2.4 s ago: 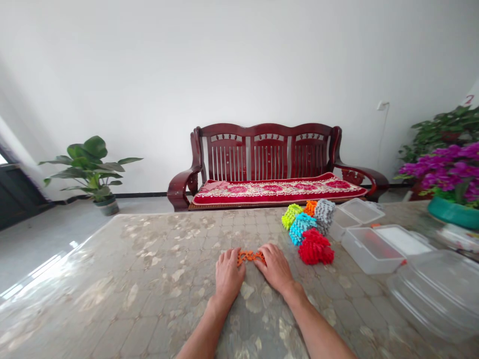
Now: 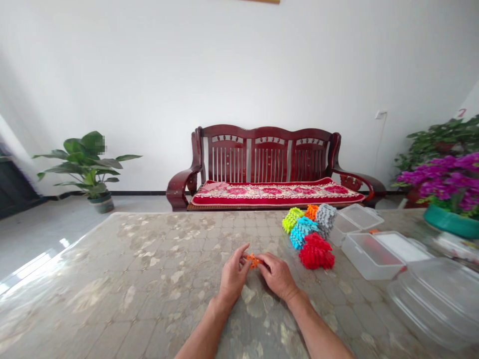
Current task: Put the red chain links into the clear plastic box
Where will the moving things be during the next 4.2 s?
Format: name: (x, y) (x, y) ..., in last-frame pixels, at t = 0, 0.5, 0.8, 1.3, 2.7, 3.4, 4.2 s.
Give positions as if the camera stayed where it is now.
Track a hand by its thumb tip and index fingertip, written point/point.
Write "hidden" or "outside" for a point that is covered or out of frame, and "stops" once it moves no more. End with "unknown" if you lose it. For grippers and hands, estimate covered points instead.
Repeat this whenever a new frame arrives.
orange chain links: (253, 261) (255, 258) (252, 260) (253, 259) (253, 258) (253, 255) (258, 250)
right hand: (260, 264)/(252, 258) (263, 257)/(258, 253) (261, 259)/(258, 258) (260, 260)/(260, 262) (260, 258)/(259, 260) (261, 259)/(259, 260) (265, 255)/(265, 256)

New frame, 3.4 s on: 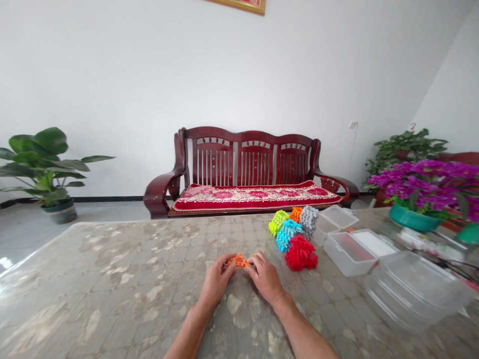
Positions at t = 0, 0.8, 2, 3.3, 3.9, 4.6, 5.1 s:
orange chain links: (239, 261) (245, 256) (250, 249) stops
clear plastic box with hinged lid: (357, 251) (357, 251) (357, 251) (357, 251) (356, 247) (365, 219) (276, 245)
left hand: (235, 263)/(237, 256) (232, 265)/(237, 258) (234, 265)/(236, 262) (234, 266)/(236, 264) (235, 266)/(237, 264) (234, 266)/(237, 264) (217, 253)/(221, 248)
right hand: (248, 265)/(246, 266) (252, 260)/(252, 262) (260, 263)/(255, 253) (337, 263)/(339, 248) (346, 258)/(340, 253) (355, 240)/(349, 230) (297, 264)/(291, 263)

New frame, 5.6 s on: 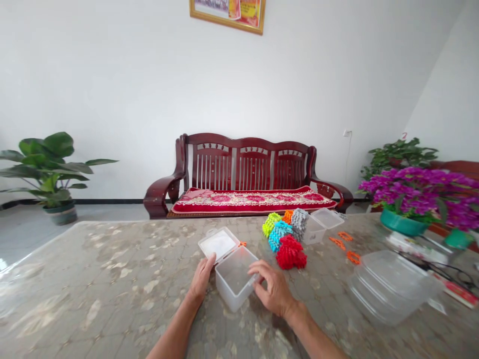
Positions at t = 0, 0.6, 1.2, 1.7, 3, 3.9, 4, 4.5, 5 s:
bunch of red chain links: hidden (287, 250) (284, 250) (286, 250) (288, 250) (275, 246) (262, 251) (237, 272) (241, 271)
right hand: (259, 287)/(248, 277) (282, 255)/(283, 242) (285, 244)/(288, 232) (290, 240)/(288, 231) (289, 254)/(291, 236) (272, 255)/(269, 236) (261, 262)/(254, 241) (239, 287)/(224, 267) (245, 280)/(231, 262)

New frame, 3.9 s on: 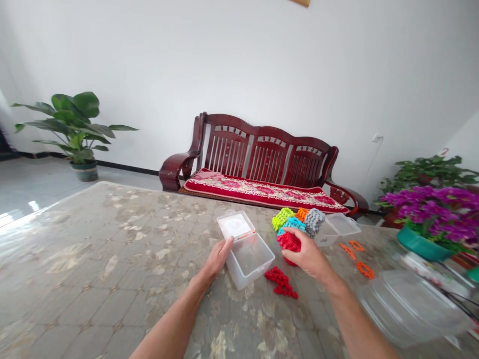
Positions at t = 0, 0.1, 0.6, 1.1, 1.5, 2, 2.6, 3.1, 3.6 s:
bunch of red chain links: (289, 242) (276, 244) (247, 258) stops
left hand: (235, 237)/(243, 244) (235, 237)/(244, 244) (236, 238)/(241, 251) stops
right hand: (285, 250)/(282, 231) (273, 255)/(268, 232) (247, 273)/(234, 251) (253, 268)/(242, 248) (253, 264)/(239, 249) (255, 256)/(245, 256) (252, 256)/(252, 264) (258, 245)/(251, 246) (296, 242)/(291, 238)

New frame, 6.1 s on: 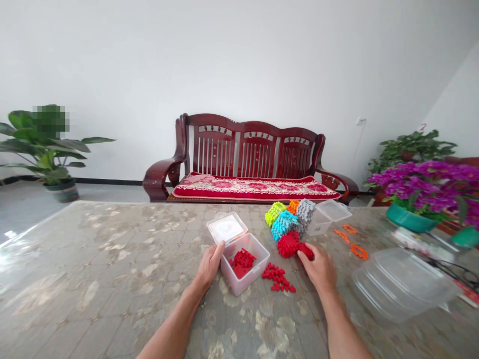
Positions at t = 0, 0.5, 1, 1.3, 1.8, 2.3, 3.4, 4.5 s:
bunch of red chain links: (303, 249) (307, 250) (294, 246) (286, 245) (240, 262) (239, 268) (244, 262) hidden
right hand: (301, 251)/(305, 244) (307, 247)/(310, 241) (299, 249)/(301, 241) (284, 252)/(284, 239) (243, 268)/(231, 254) (244, 267)/(233, 271) (298, 243)/(301, 230) unknown

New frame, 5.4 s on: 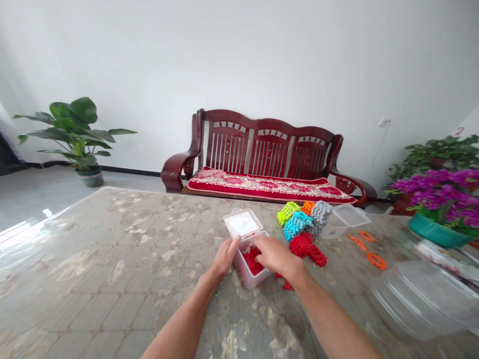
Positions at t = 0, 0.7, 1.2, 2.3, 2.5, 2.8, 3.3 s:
bunch of red chain links: (308, 249) (308, 249) (308, 248) (296, 244) (273, 247) (257, 255) (261, 250)
right hand: (262, 257)/(252, 253) (262, 246)/(255, 248) (318, 254)/(326, 241) (291, 251)/(290, 232) (271, 257)/(267, 235) (258, 264)/(249, 243) (262, 257)/(250, 240)

